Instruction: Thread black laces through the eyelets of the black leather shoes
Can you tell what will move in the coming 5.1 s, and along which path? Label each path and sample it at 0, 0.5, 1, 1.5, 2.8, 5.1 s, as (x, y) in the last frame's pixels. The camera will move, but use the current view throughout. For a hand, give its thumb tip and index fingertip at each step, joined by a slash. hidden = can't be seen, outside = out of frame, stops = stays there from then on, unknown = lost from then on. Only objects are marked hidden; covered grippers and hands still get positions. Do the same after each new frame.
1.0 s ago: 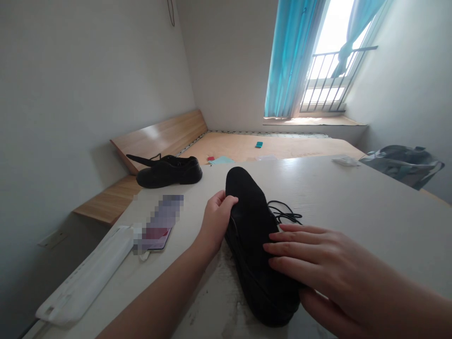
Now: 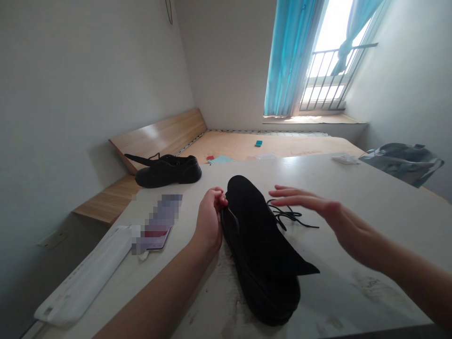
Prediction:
black leather shoe: (256, 266) (256, 264) (256, 265) (256, 265) (257, 271) (268, 230)
black shoelace: (288, 216) (277, 214) (276, 204) (282, 174) hidden (229, 178)
left hand: (222, 193)/(221, 196) (229, 198)/(228, 195) (230, 197)/(230, 196) (229, 198)/(230, 195) (229, 193)/(230, 195) (230, 196)/(230, 188)
right hand: (311, 208)/(272, 205) (273, 230)/(272, 199) (271, 204)/(262, 212) (265, 148)/(277, 155) (234, 237)/(220, 238) (278, 241)/(288, 224)

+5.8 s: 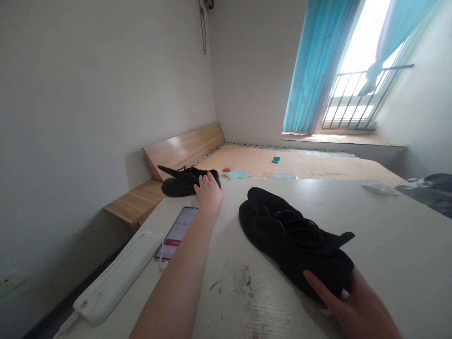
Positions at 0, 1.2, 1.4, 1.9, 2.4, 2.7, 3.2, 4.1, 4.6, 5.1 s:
black leather shoe: (291, 250) (261, 218) (261, 219) (250, 217) (243, 216) (244, 216) (244, 216) (237, 214) (180, 210) (173, 208)
smartphone with lit screen: (177, 233) (187, 233) (185, 237) (181, 241) (181, 241) (181, 241) (181, 241) (186, 253) (185, 262) (185, 246)
long white power strip: (121, 273) (121, 273) (121, 273) (121, 273) (121, 273) (130, 263) (118, 278) (93, 293) stops
left hand: (219, 188)/(212, 175) (204, 205)/(200, 202) (204, 211)/(202, 209) (198, 214)/(202, 212) unknown
right hand: (310, 270)/(321, 262) (279, 232)/(287, 216) (280, 233)/(287, 216) (271, 231)/(276, 211) (264, 227)/(268, 209) (264, 227)/(268, 210) (264, 228)/(268, 210) (258, 224)/(260, 207) (203, 214)/(204, 193) (199, 206)/(202, 194)

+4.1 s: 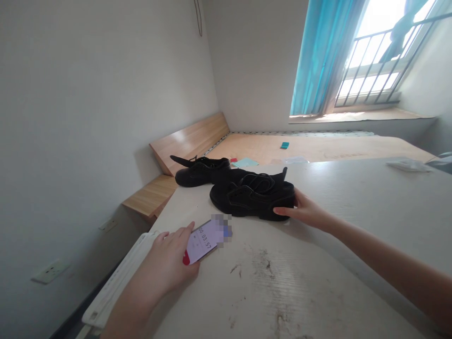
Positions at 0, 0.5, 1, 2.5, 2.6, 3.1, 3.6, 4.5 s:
black leather shoe: (251, 201) (194, 200) (187, 198) stops
black leather shoe: (201, 173) (201, 173) (201, 173) (286, 198) (301, 212) (352, 276) (343, 268) (335, 264)
black insole: (185, 162) (185, 162) (185, 162) (185, 162) (185, 162) (185, 162) (185, 162) (292, 220)
black shoelace: (201, 162) (201, 162) (201, 162) (201, 162) (201, 162) (201, 162) (308, 236) (355, 226)
smartphone with lit screen: (203, 240) (204, 248) (202, 233) (195, 245) stops
left hand: (192, 259)/(194, 226) (196, 265)/(198, 229) (203, 243)/(191, 223) (210, 230)/(199, 206) (235, 226)/(224, 198) (306, 223)/(296, 201) (290, 220)/(286, 200) (285, 210)/(288, 197)
right hand: (274, 209)/(274, 192) (216, 203)/(215, 183) (211, 195)/(213, 184) (295, 213)/(309, 212) (309, 237)/(319, 234) (339, 268)/(337, 261) (319, 258)/(311, 252) (315, 195)/(325, 202)

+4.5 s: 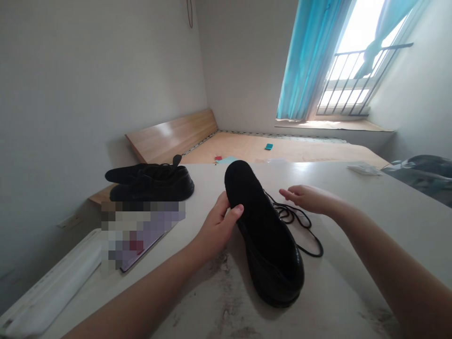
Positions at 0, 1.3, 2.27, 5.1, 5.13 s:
black leather shoe: (268, 254) (266, 252) (262, 243) (257, 249) (258, 249)
black insole: (260, 217) (252, 208) (286, 207) hidden hidden
left hand: (241, 204)/(247, 192) (238, 223)/(234, 208) (225, 200)/(229, 192) (224, 205)/(243, 191) (224, 205)/(243, 191)
right hand: (276, 192)/(287, 199) (250, 195)/(255, 190) (264, 198)/(275, 205) unknown

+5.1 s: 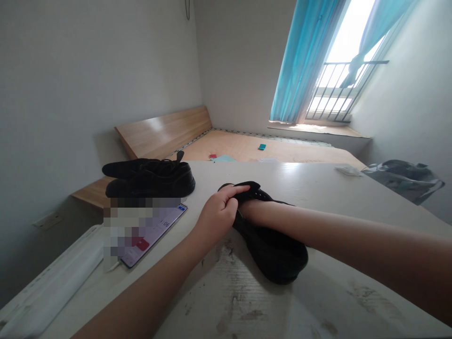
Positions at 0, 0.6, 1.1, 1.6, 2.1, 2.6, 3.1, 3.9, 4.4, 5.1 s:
black leather shoe: (267, 239) (267, 239) (261, 235) (259, 235) (262, 238) (257, 254) (263, 253) (261, 247) stops
black shoelace: (287, 203) (287, 203) (287, 203) (287, 203) (287, 203) (287, 203) (287, 203) (287, 215) (270, 177) (265, 176)
left hand: (233, 200)/(250, 187) (233, 199)/(250, 187) (232, 199)/(249, 187) (232, 199)/(250, 186) (250, 207)/(258, 195) (260, 237)/(256, 234) (253, 234)/(257, 232) (249, 200)/(258, 193) (204, 176)/(205, 169) (181, 177)/(179, 166)

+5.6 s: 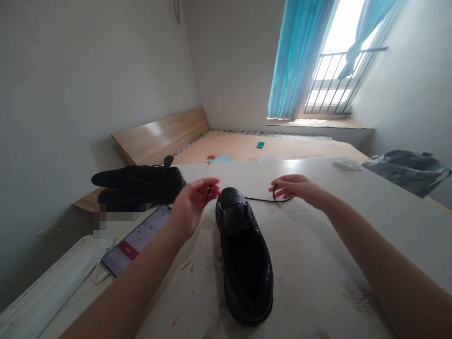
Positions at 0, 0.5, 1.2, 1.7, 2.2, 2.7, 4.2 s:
black shoelace: (258, 199) (267, 204) (253, 200) (251, 202) (250, 201) (250, 201) (223, 190)
left hand: (203, 183)/(216, 183) (240, 215)/(246, 216) (245, 219)/(248, 219) (239, 208)/(248, 214) (246, 209)/(247, 208) (248, 205)/(247, 208) (221, 184)/(234, 179)
right hand: (277, 182)/(275, 183) (273, 200)/(276, 201) (260, 201)/(255, 204) (259, 210)/(265, 215) (257, 208)/(259, 214) (252, 202)/(250, 208) (245, 197)/(240, 199)

